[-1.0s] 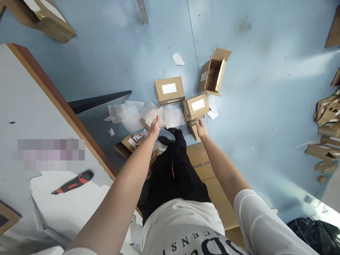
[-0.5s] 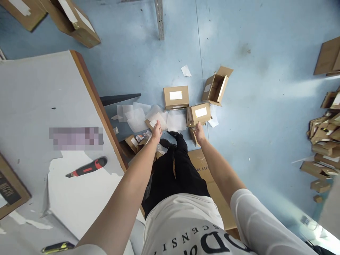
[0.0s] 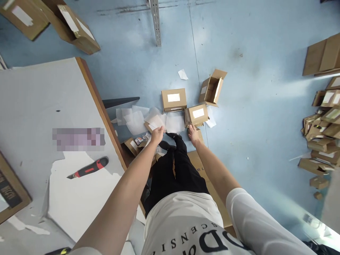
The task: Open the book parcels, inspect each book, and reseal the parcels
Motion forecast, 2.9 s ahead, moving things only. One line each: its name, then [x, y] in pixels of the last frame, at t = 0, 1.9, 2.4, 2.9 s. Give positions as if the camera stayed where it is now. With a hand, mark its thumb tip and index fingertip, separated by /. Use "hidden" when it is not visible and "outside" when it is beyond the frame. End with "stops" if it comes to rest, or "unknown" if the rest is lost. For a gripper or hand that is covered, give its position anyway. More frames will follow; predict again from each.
left hand: [164, 127]/[166, 130] [174, 126]/[172, 127] [172, 132]/[169, 131] [133, 145]/[132, 136]
right hand: [190, 125]/[191, 123] [194, 128]/[195, 128] [192, 129]/[194, 127] [176, 112]/[178, 106]

